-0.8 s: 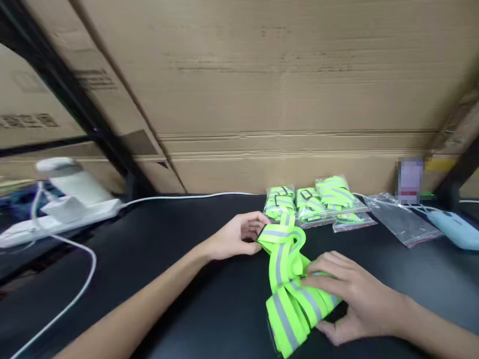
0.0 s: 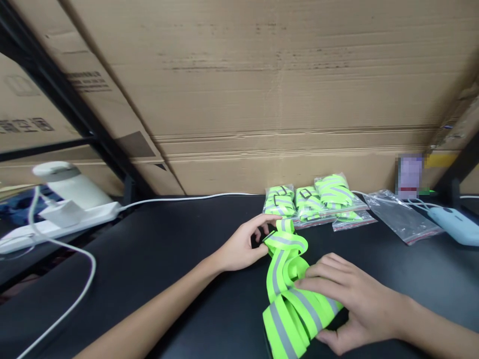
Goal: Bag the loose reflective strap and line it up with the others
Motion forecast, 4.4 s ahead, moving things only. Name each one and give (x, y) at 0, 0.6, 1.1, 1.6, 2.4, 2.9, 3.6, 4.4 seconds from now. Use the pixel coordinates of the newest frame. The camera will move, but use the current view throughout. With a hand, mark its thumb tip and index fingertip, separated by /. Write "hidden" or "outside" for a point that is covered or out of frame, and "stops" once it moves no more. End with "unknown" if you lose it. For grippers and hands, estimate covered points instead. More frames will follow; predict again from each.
neon green reflective strap: (293, 291) (308, 277) (319, 283) (319, 276) (313, 268) stops
left hand: (266, 245)/(283, 221) (286, 244)/(282, 243) (306, 280)/(305, 261) (301, 261)/(299, 265) (299, 248)/(296, 261) (296, 257)/(301, 258) (301, 268)/(300, 257) (310, 305)/(294, 220)
right hand: (320, 335)/(295, 292) (319, 294)/(315, 281) (318, 277)/(331, 294) (335, 294)/(325, 253) (325, 301)/(315, 267) (328, 272)/(320, 261) (319, 296)/(312, 255) (319, 281)/(311, 236)

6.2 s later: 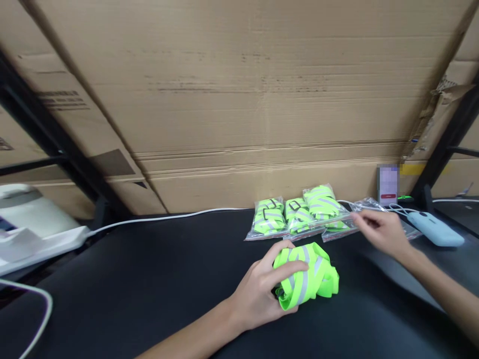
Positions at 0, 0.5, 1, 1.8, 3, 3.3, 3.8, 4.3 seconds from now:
neon green reflective strap: (306, 273) (306, 275) (326, 311) (342, 351) (286, 253) (290, 258) (294, 267) (301, 281)
clear plastic zip bag: (382, 216) (379, 218) (349, 230) (274, 260) (326, 220) (330, 222) (325, 222) (319, 233)
left hand: (295, 299)/(306, 269) (294, 302)/(306, 271) (317, 333)/(326, 307) outside/(333, 337) (282, 270)/(283, 245) (282, 280)/(287, 252) (287, 292)/(291, 263) (296, 313)/(299, 278)
right hand: (351, 219)/(356, 229) (369, 215)/(373, 220) unknown

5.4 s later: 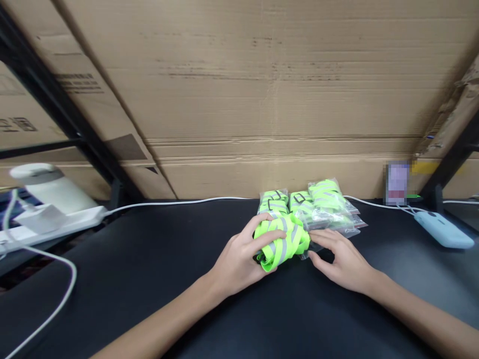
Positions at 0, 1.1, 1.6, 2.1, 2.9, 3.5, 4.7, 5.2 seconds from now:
neon green reflective strap: (282, 241) (292, 255) (295, 259) (292, 253) (292, 254) (293, 256) (302, 251) (302, 248)
clear plastic zip bag: (326, 224) (343, 224) (343, 218) (346, 221) (339, 223) (347, 219) (344, 210) (341, 221)
left hand: (274, 255)/(284, 238) (278, 259)/(293, 258) (286, 262)/(296, 263) (282, 256)/(295, 253) (282, 259)/(295, 256) (284, 262)/(296, 263) (299, 264)/(302, 248) (302, 262)/(298, 242)
right hand: (312, 251)/(300, 241) (317, 241)/(313, 226) (319, 238)/(316, 238) (317, 244)/(315, 244) (319, 246)/(327, 256) (314, 236)/(309, 257) (321, 235)/(309, 216) (318, 234)/(301, 222)

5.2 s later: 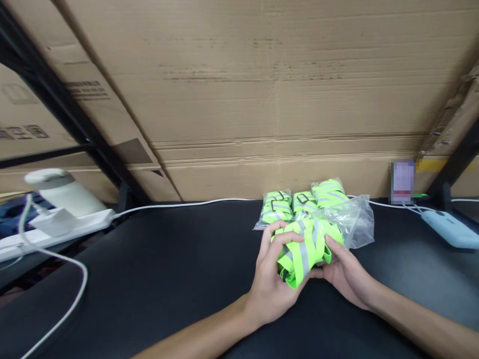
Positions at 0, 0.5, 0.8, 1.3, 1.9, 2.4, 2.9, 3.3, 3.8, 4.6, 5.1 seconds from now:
neon green reflective strap: (307, 249) (314, 245) (316, 252) (315, 253) (312, 253) (304, 243) (304, 240) (301, 237) (301, 233) (302, 245) (308, 238)
clear plastic zip bag: (347, 221) (355, 233) (351, 220) (356, 212) (315, 203) (310, 197) (297, 200) (290, 199) (284, 194) (289, 203) (283, 209)
left hand: (307, 263)/(303, 244) (307, 266)/(307, 239) (302, 260)/(309, 242) (305, 261)/(302, 230) (305, 262)/(297, 246) (300, 253)/(298, 231) (301, 253)/(298, 230) (299, 248)/(294, 228) (298, 246)/(297, 226) (287, 227)/(295, 227) (294, 247)/(298, 234)
right hand: (324, 235)/(306, 223) (321, 243)/(307, 222) (315, 245)/(311, 222) (312, 258)/(307, 236) (314, 265)/(313, 224) (317, 260)/(320, 235) (320, 237)/(324, 236) (320, 256)/(313, 242) (321, 243)/(314, 231) (315, 247)/(310, 240) (323, 237)/(317, 230)

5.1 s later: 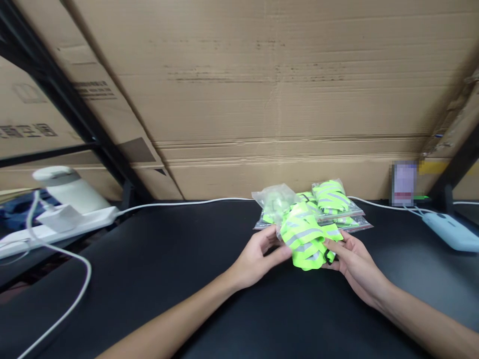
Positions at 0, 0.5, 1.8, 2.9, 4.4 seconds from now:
neon green reflective strap: (307, 238) (309, 243) (312, 244) (306, 250) (294, 263)
clear plastic zip bag: (283, 208) (285, 215) (310, 212) (303, 215) (274, 220)
left hand: (293, 246)/(298, 234) (301, 248)/(304, 245) (313, 280)/(304, 252) (302, 274)/(313, 245) (289, 249)/(289, 255)
right hand: (322, 237)/(317, 230) (321, 241)/(317, 228) (317, 245)/(325, 242) (392, 194)/(403, 196) (313, 271)/(298, 253)

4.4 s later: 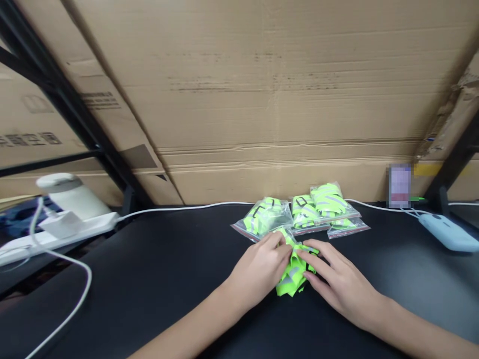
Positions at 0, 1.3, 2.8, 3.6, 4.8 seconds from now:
neon green reflective strap: (293, 265) (295, 262) (303, 240) (297, 245) (296, 250)
clear plastic zip bag: (273, 223) (289, 232) (300, 232) (295, 244) (299, 257)
left hand: (288, 251)/(289, 257) (304, 287)/(314, 265) (296, 273)/(300, 251) (291, 265)/(293, 274) (295, 279)/(302, 286)
right hand: (311, 272)/(296, 255) (310, 292)/(304, 250) (310, 278)/(324, 258) (311, 279)/(313, 264) (317, 279)/(318, 267)

